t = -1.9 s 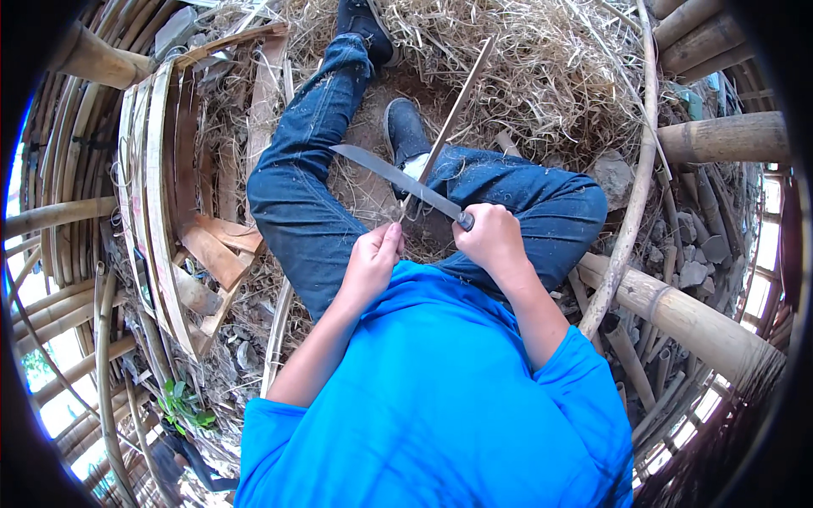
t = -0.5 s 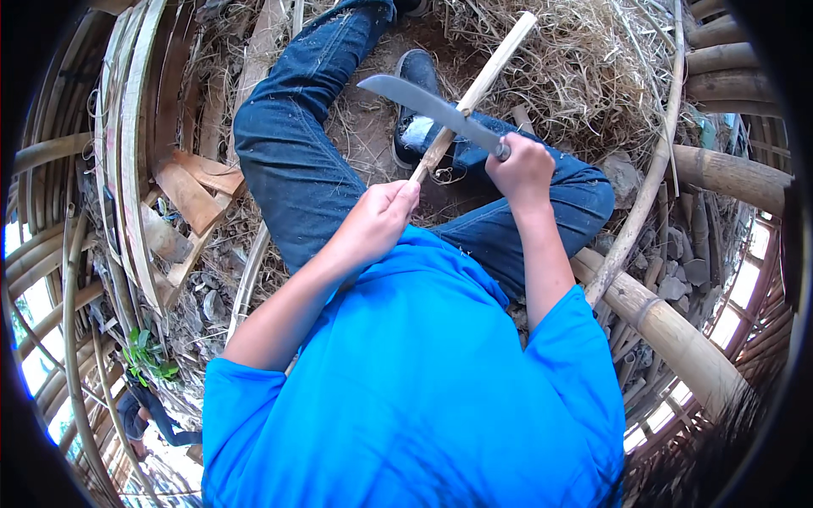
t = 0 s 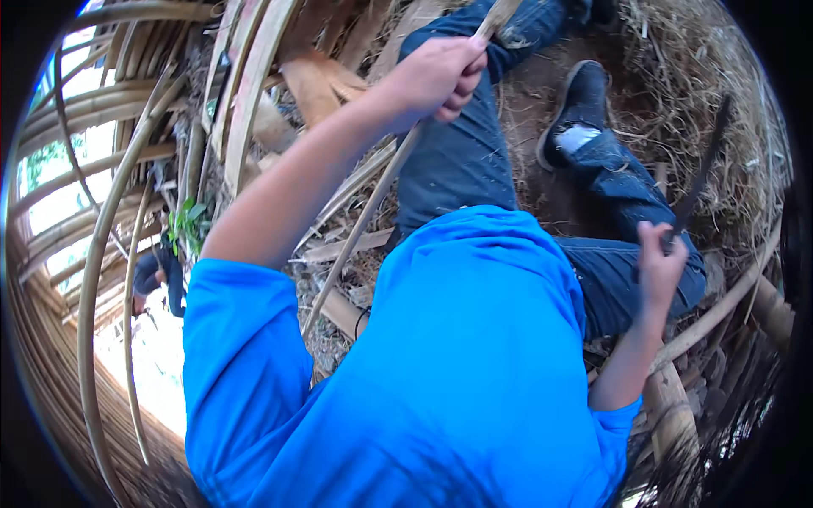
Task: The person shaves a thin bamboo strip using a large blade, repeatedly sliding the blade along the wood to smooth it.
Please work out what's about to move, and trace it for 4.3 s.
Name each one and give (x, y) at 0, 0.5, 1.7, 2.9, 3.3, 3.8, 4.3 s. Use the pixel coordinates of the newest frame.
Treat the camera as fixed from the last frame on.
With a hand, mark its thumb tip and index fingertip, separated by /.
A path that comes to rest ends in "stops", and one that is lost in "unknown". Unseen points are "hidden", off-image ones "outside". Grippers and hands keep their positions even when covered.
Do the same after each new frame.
large steel machete: (701, 178) (670, 160) (689, 159) (698, 199) (691, 194) (671, 171) (615, 121)
thin bamboo strip: (409, 142) (512, 103) (481, 153) (481, 153) (494, 133) (529, 111) (562, 128)
left hand: (487, 38)/(465, 69) (519, 92)/(504, 54) outside (352, 148)/(347, 114) (492, 128)/(472, 97) (521, 116)/(510, 122) (531, 159)/(514, 167)
right hand: (648, 219)/(648, 242) (588, 202)/(593, 228) (624, 179)/(607, 186) (640, 222)/(639, 246) (629, 230)/(627, 250) (619, 213)/(617, 235) (609, 194)/(612, 207)

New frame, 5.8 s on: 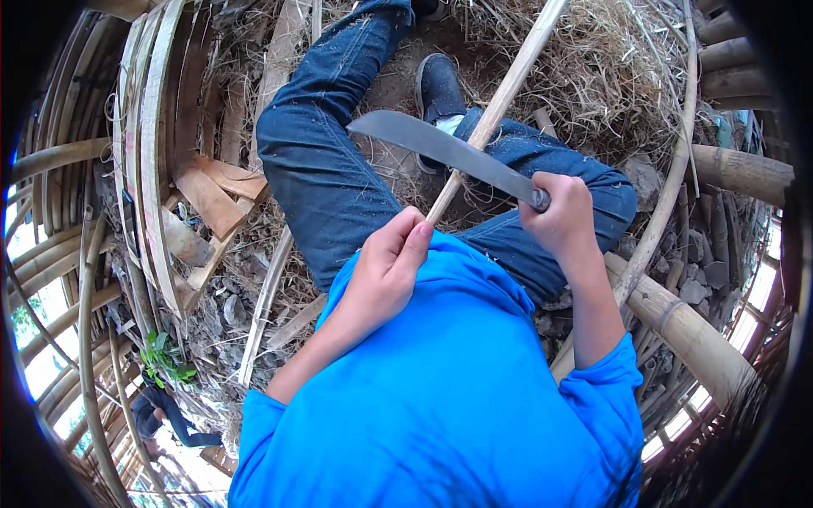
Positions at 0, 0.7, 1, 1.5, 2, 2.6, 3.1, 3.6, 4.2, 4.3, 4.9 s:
large steel machete: (455, 152) (471, 151) (622, 152) (453, 156) (440, 154) (686, 133) (441, 153) (573, 90) (605, 106) (654, 84) (440, 156)
thin bamboo strip: (460, 173) (485, 189) (490, 214) (474, 190) (477, 192) (436, 188) (464, 190) (464, 180) (481, 217) (461, 179) (462, 178)
left hand: (426, 220)/(422, 246) (450, 242)/(436, 272) (449, 254)/(435, 284) (446, 237)/(431, 270) (445, 239)/(430, 271) (412, 231)/(399, 264) (442, 232)/(427, 267) (438, 228)/(429, 262) (447, 258)/(437, 279) (434, 228)/(427, 258) (439, 232)/(425, 250)
right hand: (526, 193)/(532, 193) (529, 196)/(533, 196) (604, 149)/(606, 161) (526, 178)/(529, 177) (531, 180)/(536, 178) (679, 154)/(672, 166) (509, 195)/(516, 194) (588, 157)/(591, 167) (597, 140)/(598, 141) (634, 141)/(631, 150) (513, 183)/(517, 182)

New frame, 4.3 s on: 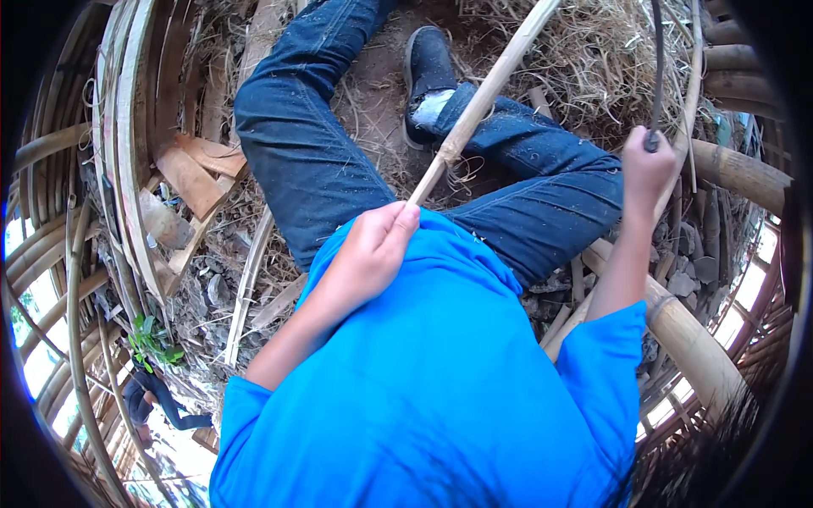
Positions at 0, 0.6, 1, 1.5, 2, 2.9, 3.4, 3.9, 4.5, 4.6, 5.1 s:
large steel machete: (658, 70) (426, 131) (650, 73) (439, 113) (444, 119) (491, 91) (577, 54) (510, 74) (616, 71) (572, 90) (604, 37)
thin bamboo strip: (447, 155) (448, 154) (437, 155) (463, 162) (451, 155) (448, 180) (458, 180) (461, 183) (458, 164) (463, 170) (477, 188)
left hand: (417, 207)/(409, 239) (422, 212)/(407, 231) (411, 215)/(403, 240) (425, 211)/(415, 244) (415, 206)/(401, 208) (413, 225)/(400, 232) (424, 224)/(412, 236) (422, 232)/(411, 243) (421, 217)/(414, 238) (426, 221)/(417, 239) (431, 239)/(418, 251)
right hand: (634, 125)/(630, 134) (503, 161)/(508, 160) (634, 125)/(633, 139) (490, 183)/(501, 189) (503, 182)/(506, 187) (536, 140)/(542, 139) (591, 109)/(596, 115) (557, 127)/(563, 134) (616, 133)/(622, 145) (580, 148)/(586, 158) (627, 104)/(630, 106)

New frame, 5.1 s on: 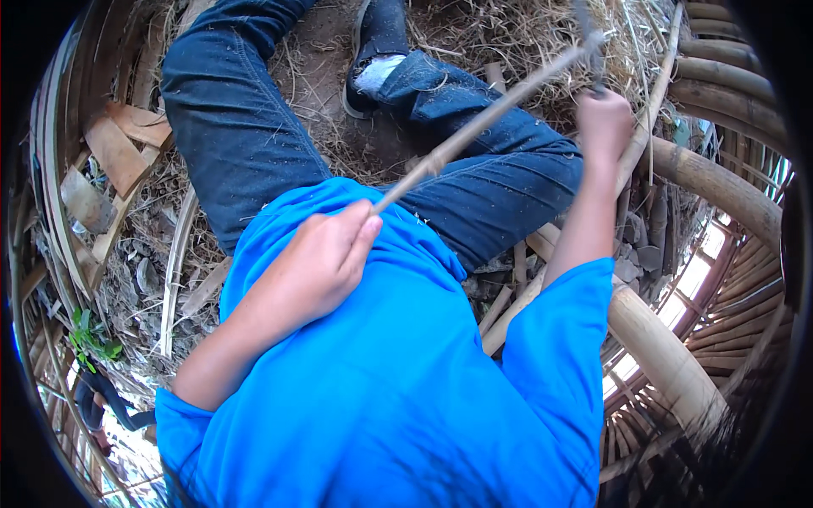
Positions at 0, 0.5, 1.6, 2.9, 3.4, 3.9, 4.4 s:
large steel machete: (588, 32) (614, 81) (450, 68) (434, 69) (585, 60) (513, 68) (481, 62)
thin bamboo strip: (433, 163) (407, 135) (421, 138) (406, 140) (407, 147) (397, 121) (404, 131)
left hand: (375, 217)/(360, 230) (358, 192)/(349, 221) (382, 203)/(372, 217) (366, 200)/(354, 215) (357, 197)/(356, 216) (356, 177)/(347, 209) (363, 185)/(356, 213)
right hand: (599, 100)/(601, 102) (575, 138)/(579, 152) (485, 147)/(491, 149) (476, 136)/(481, 140) (571, 104)/(572, 113) (515, 124)/(516, 129) (499, 114)/(502, 117)

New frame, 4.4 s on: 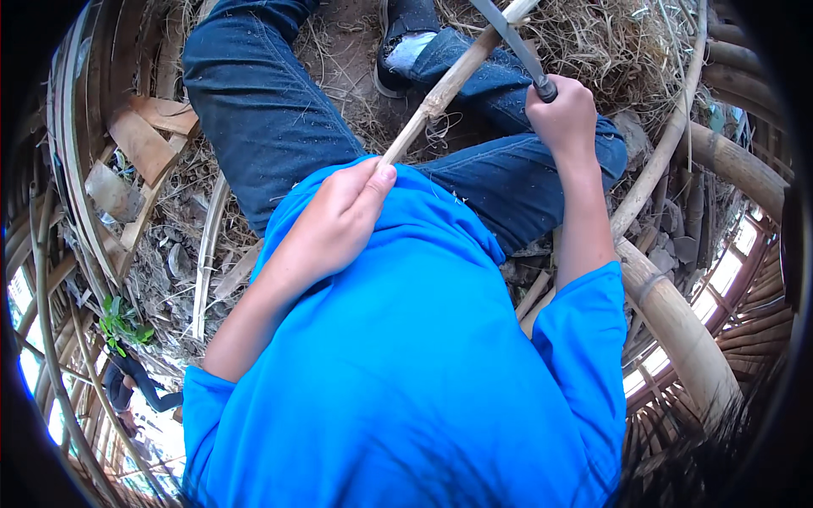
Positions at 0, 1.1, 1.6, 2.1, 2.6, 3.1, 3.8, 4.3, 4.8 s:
large steel machete: (508, 34) (538, 44) (422, 37) (571, 36) (460, 49) (469, 41) (422, 53) (466, 33) (403, 57)
thin bamboo strip: (433, 105) (439, 124) (440, 127) (434, 122) (429, 120) (433, 122) (432, 127) (424, 128) (435, 113)
left hand: (392, 163)/(386, 192) (387, 171)/(367, 212) (393, 180)/(375, 222) (383, 172)/(359, 215) (387, 173)/(367, 213) (389, 179)/(374, 218) (383, 182)/(363, 221) (382, 177)/(359, 219) (385, 168)/(391, 188)
right hand: (531, 88)/(534, 91) (536, 96)/(537, 98) (523, 101)/(525, 101) (574, 86)/(573, 90) (527, 113)/(529, 117) (512, 109)/(517, 112) (529, 85)/(537, 85) (557, 70)/(562, 72) (475, 130)/(480, 133)

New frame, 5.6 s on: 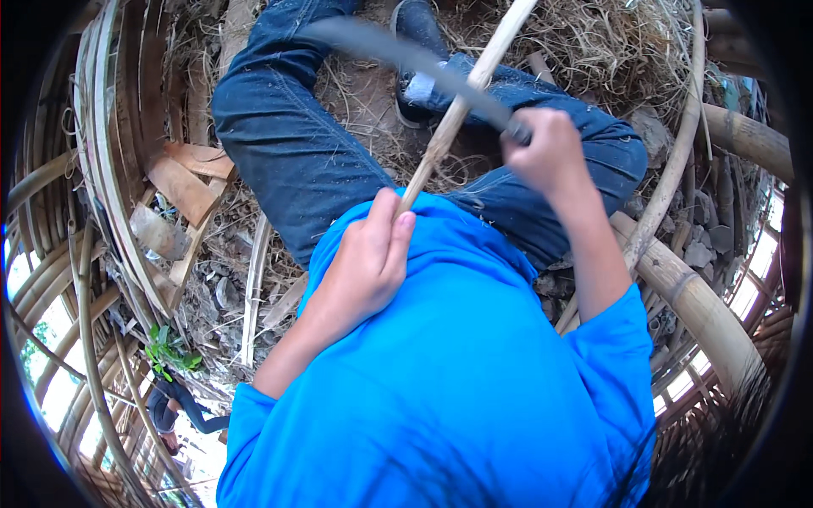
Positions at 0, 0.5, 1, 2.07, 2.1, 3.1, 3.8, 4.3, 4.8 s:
large steel machete: (426, 66) (529, 56) (655, 84) (420, 75) (469, 67) (427, 77) (490, 51) (445, 79) (512, 50)
thin bamboo strip: (437, 149) (454, 163) (456, 156) (434, 151) (439, 153) (450, 147) (450, 146) (448, 147) (453, 155)
right hand: (522, 122)/(523, 120) (544, 128)/(550, 135) (637, 72)/(630, 83) (514, 133)/(517, 135) (526, 126)/(529, 130) (517, 138)/(523, 141) (533, 120)/(537, 123) (525, 138)/(531, 144) (564, 108)/(569, 109)

